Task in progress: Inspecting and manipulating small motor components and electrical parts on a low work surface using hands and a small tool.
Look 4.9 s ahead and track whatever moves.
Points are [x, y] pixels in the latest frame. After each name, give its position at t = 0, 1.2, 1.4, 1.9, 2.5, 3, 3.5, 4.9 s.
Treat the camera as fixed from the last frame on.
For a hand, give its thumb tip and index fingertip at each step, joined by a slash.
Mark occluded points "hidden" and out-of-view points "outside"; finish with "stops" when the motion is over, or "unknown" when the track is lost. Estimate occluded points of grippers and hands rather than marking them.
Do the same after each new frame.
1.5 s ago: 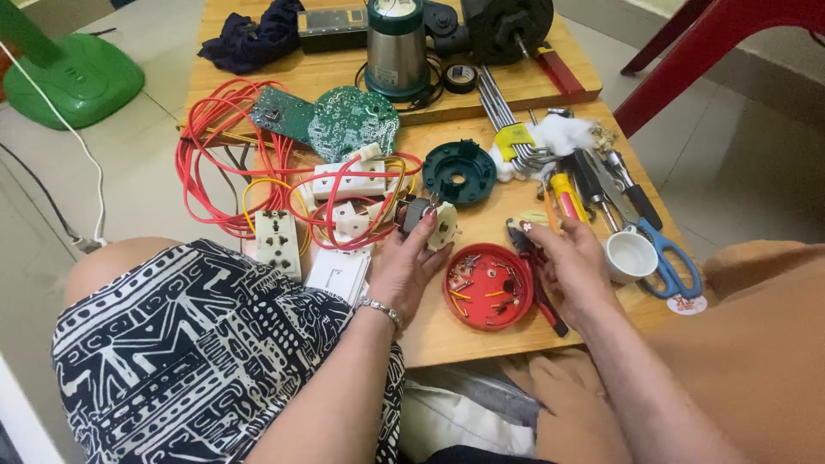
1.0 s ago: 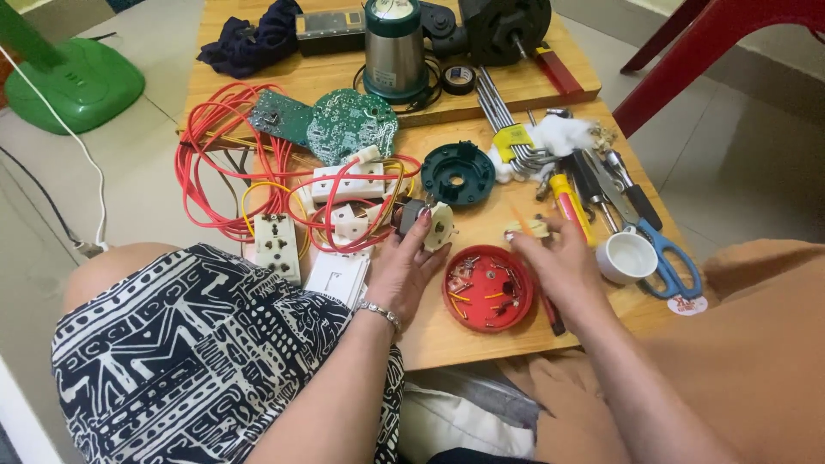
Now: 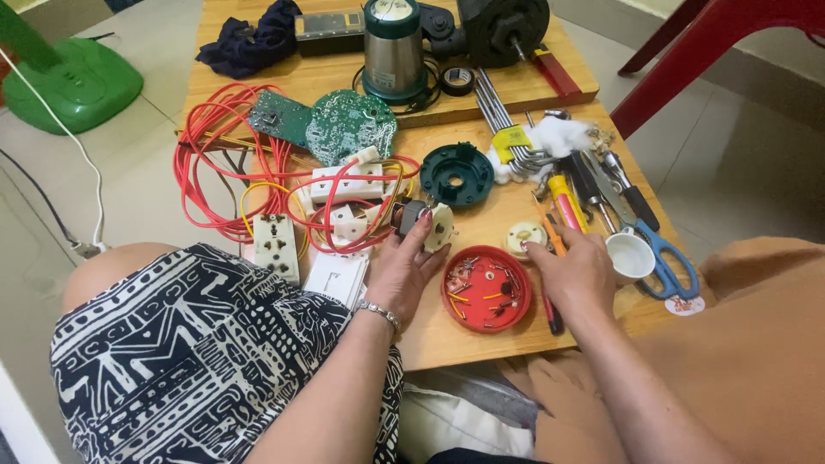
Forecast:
thin orange screwdriver: [550, 231] [471, 262] [470, 258] [472, 239] [463, 256] [463, 255] [470, 250] [477, 256]
red round dish of small parts: [486, 289] [486, 289] [486, 289] [474, 272] [484, 270] stops
left hand: [430, 210]/[412, 223] [440, 214]/[424, 217] [434, 214]/[425, 219] [421, 204]/[415, 214] [448, 204]/[406, 218] [440, 216]/[416, 214] [451, 206]/[426, 200] [448, 205]/[416, 204]
right hand: [525, 247]/[556, 232] [484, 280]/[476, 267] [487, 278]/[482, 271] [483, 258]/[474, 271] [482, 269]/[478, 266] [486, 266]/[479, 267] [487, 264]/[483, 272] [485, 273]/[483, 254]

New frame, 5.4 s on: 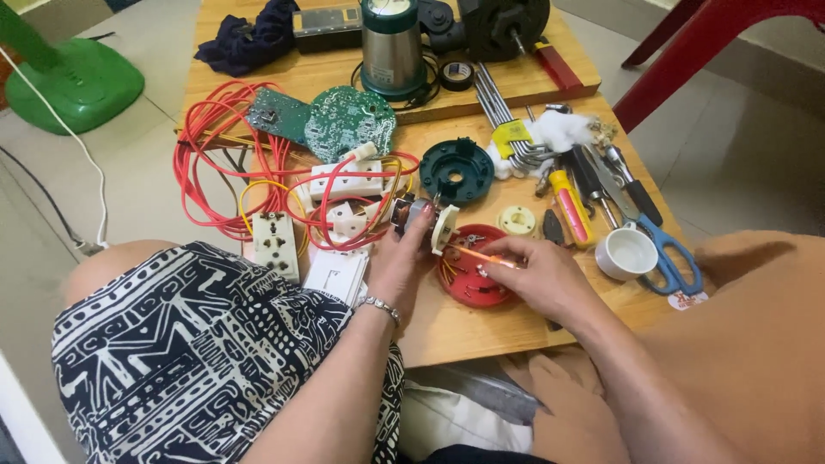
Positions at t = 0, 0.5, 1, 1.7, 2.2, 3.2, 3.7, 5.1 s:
right hand: [485, 272]/[485, 258] [496, 268]/[490, 269] [495, 260]/[491, 265] [503, 261]/[495, 262] [501, 261]/[489, 265] [496, 261]/[486, 261] [498, 260]/[488, 261] [498, 273]/[494, 256]

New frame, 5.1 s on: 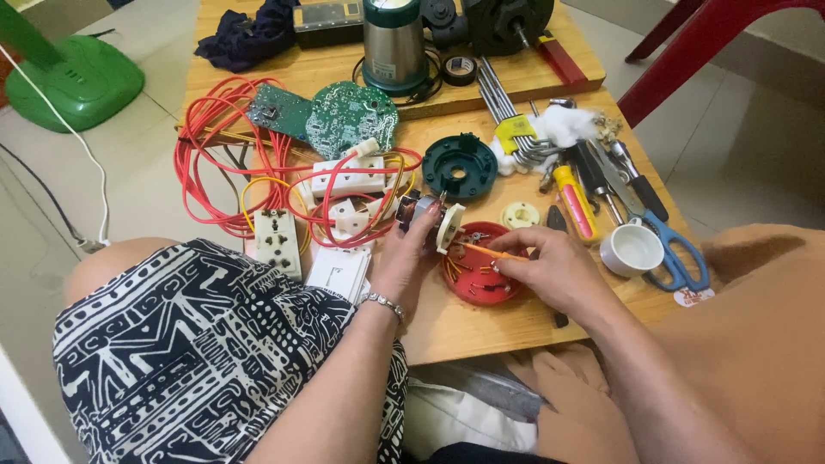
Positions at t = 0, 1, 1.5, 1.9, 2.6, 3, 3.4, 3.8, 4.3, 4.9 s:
cream plastic motor end bracket: [450, 228] [449, 227] [449, 228] [443, 222] [440, 220] [443, 223] [445, 207] [441, 208] [443, 217] [445, 216]
thin orange screwdriver: [489, 251] [480, 251] [478, 250] [488, 233] [480, 230] stops
left hand: [443, 205]/[427, 207] [442, 204]/[424, 208] [444, 202]/[426, 207] [438, 192]/[413, 212] [415, 188]/[421, 196] [418, 193]/[410, 195] [409, 184]/[412, 196] [408, 185]/[408, 195] [409, 190]/[415, 199] [438, 203]/[406, 198]
right hand: [500, 271]/[496, 253] [498, 260]/[487, 255] [492, 261]/[486, 256] [502, 252]/[497, 243] [499, 249]/[491, 239] [500, 250]/[492, 241] [506, 242]/[496, 233] stops

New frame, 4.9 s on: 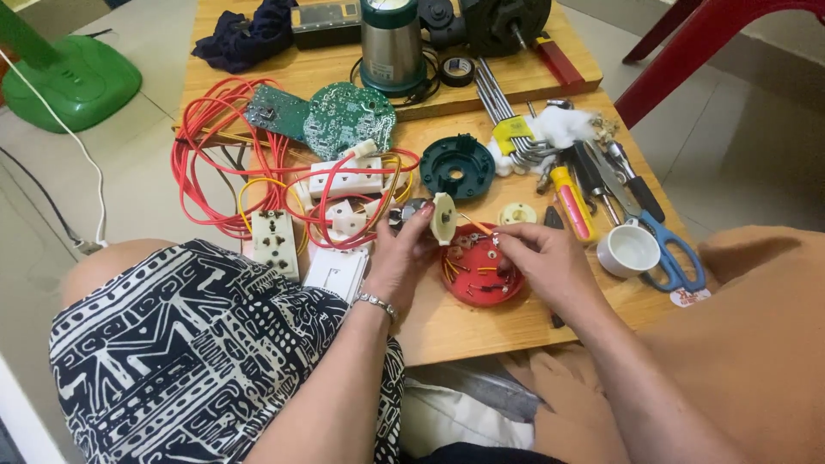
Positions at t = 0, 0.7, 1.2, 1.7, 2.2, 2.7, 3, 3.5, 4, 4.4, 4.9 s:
cream plastic motor end bracket: [443, 218] [447, 223] [451, 231] stops
thin orange screwdriver: [482, 227] [480, 230] [484, 235] [487, 239] [494, 245] [497, 239] [489, 237] stops
left hand: [436, 204]/[405, 199] [447, 203]/[417, 192] [457, 218]/[419, 193] [462, 219]/[424, 194] [465, 221]/[428, 197] [459, 216]/[422, 189] stops
right hand: [501, 244]/[492, 237] [499, 247]/[492, 241] [506, 254]/[499, 242] [502, 254]/[491, 239] [495, 263]/[489, 242] [507, 259]/[500, 235] [504, 246]/[495, 245] [508, 254]/[508, 241] [503, 256]/[501, 240] [509, 252]/[507, 242] [509, 246]/[498, 244]

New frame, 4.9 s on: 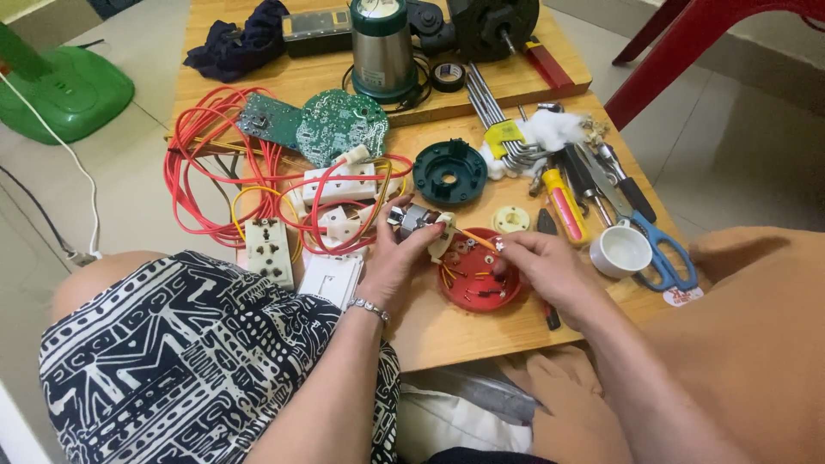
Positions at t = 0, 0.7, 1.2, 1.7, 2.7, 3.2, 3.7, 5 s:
right hand: [503, 250]/[492, 248] [496, 260]/[490, 248] [497, 261]/[491, 251] [495, 258]/[492, 248] [499, 254]/[495, 237] [493, 267]/[491, 244] [495, 253]/[491, 235] [499, 250]/[493, 243]

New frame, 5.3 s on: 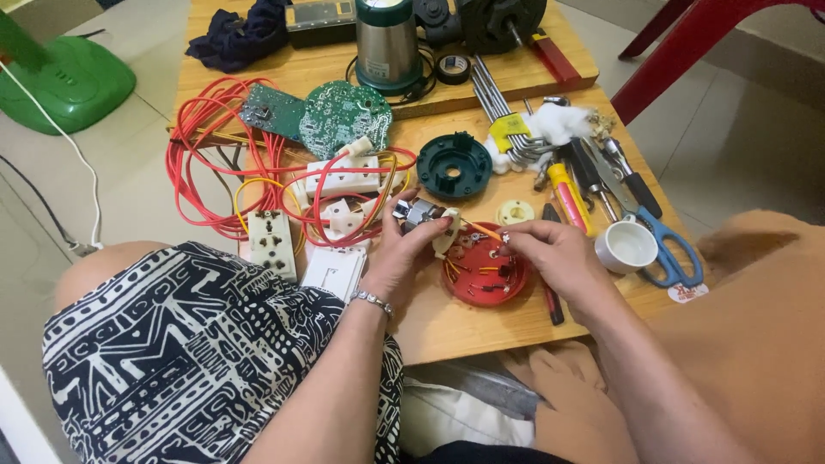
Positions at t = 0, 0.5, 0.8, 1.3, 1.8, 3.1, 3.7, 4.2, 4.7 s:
small metal electric motor: [420, 214] [422, 215] [432, 216] [423, 213] [420, 203] [438, 219] stops
cream plastic motor end bracket: [446, 232] [451, 232] [466, 236] [475, 241] [480, 244] [488, 247] [470, 246] [406, 260] hidden
thin orange screwdriver: [486, 231] [514, 221] [490, 211] [512, 211] [514, 212] [520, 219] [512, 217] [552, 216] [548, 218]
left hand: [459, 219]/[417, 186] [463, 228]/[416, 187] [473, 239]/[428, 182] [469, 206]/[428, 181] [450, 202]/[419, 190] [460, 252]/[430, 195] [457, 242]/[455, 235] [390, 253]/[387, 243] [436, 243]/[433, 227]
right hand: [504, 243]/[497, 236] [501, 244]/[501, 242] [484, 226]/[482, 246] [486, 224]/[487, 229] [484, 221]/[489, 233] [505, 237]/[510, 238] [492, 228]/[496, 250] [539, 234]/[549, 227] [524, 226]/[549, 209]

